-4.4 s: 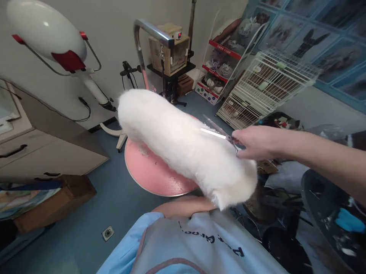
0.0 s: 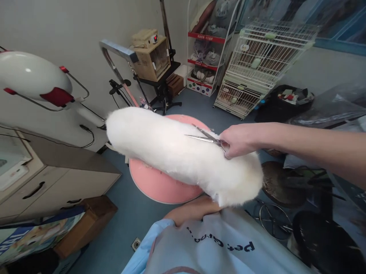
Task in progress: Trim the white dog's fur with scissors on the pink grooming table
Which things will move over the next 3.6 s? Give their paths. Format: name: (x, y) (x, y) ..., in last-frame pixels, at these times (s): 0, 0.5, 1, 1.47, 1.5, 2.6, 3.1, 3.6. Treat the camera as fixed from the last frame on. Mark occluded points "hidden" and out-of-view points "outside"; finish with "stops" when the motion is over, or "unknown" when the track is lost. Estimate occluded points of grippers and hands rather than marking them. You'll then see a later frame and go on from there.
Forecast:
steel grooming scissors: (212, 140) (223, 137) (235, 135) (246, 132) (242, 132) (202, 144) (200, 141) hidden
purple grooming comb: hidden hidden (206, 132) (251, 134) (249, 134) (231, 140) (213, 135) (193, 156)

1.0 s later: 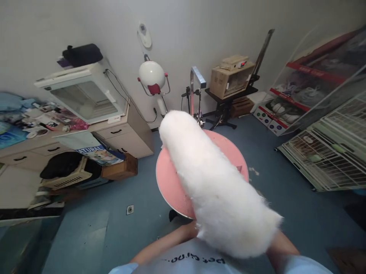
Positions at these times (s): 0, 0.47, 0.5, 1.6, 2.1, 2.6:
steel grooming scissors: (261, 192) (279, 200) (271, 196) (216, 174) (213, 169) hidden
purple grooming comb: (239, 169) (290, 210) (286, 206) (249, 193) (230, 174) (208, 180)

